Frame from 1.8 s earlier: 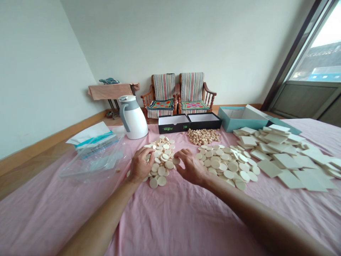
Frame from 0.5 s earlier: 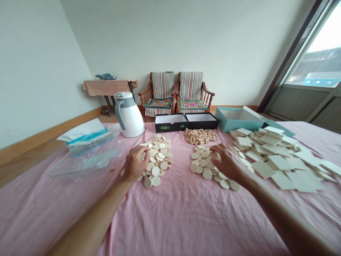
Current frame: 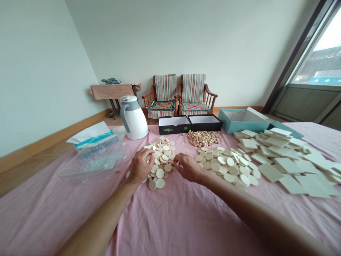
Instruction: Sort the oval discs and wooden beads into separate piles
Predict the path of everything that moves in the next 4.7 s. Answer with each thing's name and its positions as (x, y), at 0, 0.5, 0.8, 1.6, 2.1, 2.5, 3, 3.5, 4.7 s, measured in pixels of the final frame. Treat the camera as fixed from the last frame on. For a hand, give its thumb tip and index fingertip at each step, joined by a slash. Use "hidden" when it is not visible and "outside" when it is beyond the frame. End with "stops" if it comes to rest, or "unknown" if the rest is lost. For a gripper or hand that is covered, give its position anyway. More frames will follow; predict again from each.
pale wooden disc: hidden (172, 157) (172, 157) (172, 157) (172, 157) (185, 160) hidden hidden hidden
small wooden bead: (173, 164) (197, 135) hidden hidden hidden hidden hidden hidden hidden
small wooden bead: hidden hidden hidden hidden hidden hidden (174, 151) (188, 140) hidden
right hand: (179, 166)/(175, 164) (195, 139)/(195, 137) (189, 146)/(186, 146) (199, 136)/(196, 136) (174, 159)/(173, 155) (188, 161)/(183, 158) (177, 154)/(174, 151) (190, 144)/(189, 144) (160, 145)/(161, 144)

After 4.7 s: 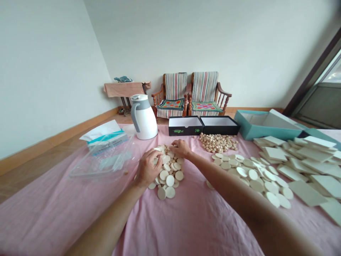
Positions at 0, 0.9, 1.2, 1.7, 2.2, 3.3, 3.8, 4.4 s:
left hand: (161, 156)/(164, 156) (162, 157)/(164, 157) (162, 158)/(165, 157) (180, 169)/(182, 171) (194, 169)/(193, 168) (195, 176)/(198, 173) (197, 164)/(199, 163) (192, 168)/(195, 166)
right hand: (170, 147)/(171, 146) (181, 156)/(179, 156) (187, 166)/(177, 157) (219, 185)/(215, 189) (224, 179)/(219, 180) (227, 201)/(234, 213) (236, 204)/(241, 216) (234, 201)/(239, 212)

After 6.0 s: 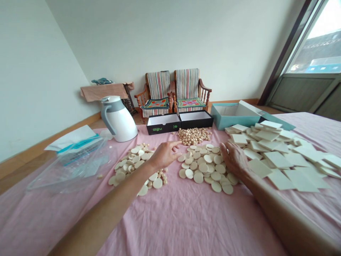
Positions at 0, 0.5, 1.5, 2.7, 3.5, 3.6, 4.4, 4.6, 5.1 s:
small wooden bead: hidden hidden hidden hidden (168, 168) (168, 168) (179, 137) hidden hidden
left hand: (178, 153)/(181, 145) (163, 159)/(162, 160) (158, 158)/(158, 157) (170, 151)/(172, 149) (151, 157)/(152, 158) (149, 156)/(150, 156) stops
right hand: (221, 145)/(223, 152) (217, 148)/(219, 153) (217, 148)/(219, 153) (218, 148)/(218, 151) (193, 157)/(188, 157) (179, 165)/(174, 168) (183, 139)/(181, 142) (169, 167)/(165, 167) (188, 139)/(184, 139)

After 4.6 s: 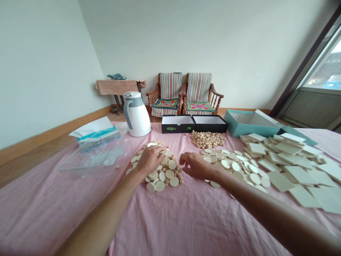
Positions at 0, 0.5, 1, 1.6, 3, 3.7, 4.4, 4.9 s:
left hand: (165, 153)/(166, 152) (164, 153)/(166, 153) (172, 161)/(173, 162) (173, 165)/(173, 163) (175, 165)/(175, 163) (171, 160)/(170, 161) (159, 148)/(158, 148) (155, 145)/(156, 146)
right hand: (186, 167)/(182, 165) (204, 142)/(200, 141) (182, 166)/(176, 165) (199, 145)/(194, 145) (182, 176)/(181, 174) (194, 149)/(190, 148) (197, 142)/(194, 141) (178, 158)/(175, 158)

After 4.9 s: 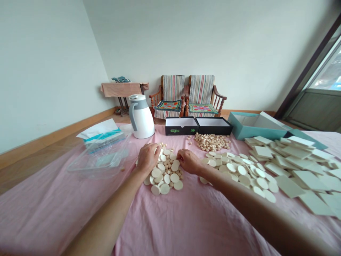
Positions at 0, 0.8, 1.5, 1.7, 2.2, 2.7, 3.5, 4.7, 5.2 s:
left hand: (160, 146)/(161, 148) (164, 153)/(164, 151) stops
right hand: (183, 160)/(179, 160) (185, 148)/(181, 145) (169, 143)/(162, 141) (172, 144)/(168, 145) (189, 147)/(184, 146) (191, 151)/(186, 150) (178, 150)/(175, 151) (196, 148)/(191, 147) (186, 177)/(181, 178)

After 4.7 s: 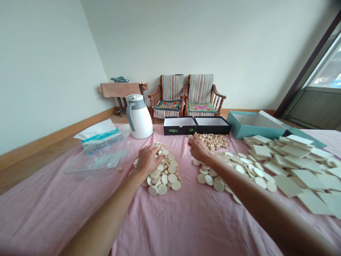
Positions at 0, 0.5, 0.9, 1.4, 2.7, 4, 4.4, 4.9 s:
small wooden bead: hidden (177, 176) (187, 154) hidden hidden hidden hidden hidden
left hand: (162, 154)/(162, 152) (162, 154)/(162, 152) (162, 154)/(162, 152) (162, 154)/(162, 152) (162, 154)/(162, 151) (166, 152)/(166, 150) (176, 172)/(178, 167) (171, 166)/(175, 168)
right hand: (194, 148)/(189, 147) (184, 178)/(179, 178) (192, 157)/(187, 156) (184, 163)/(179, 161) (196, 149)/(187, 145) (218, 158)/(216, 153) (210, 169)/(209, 167) (179, 191)/(179, 182)

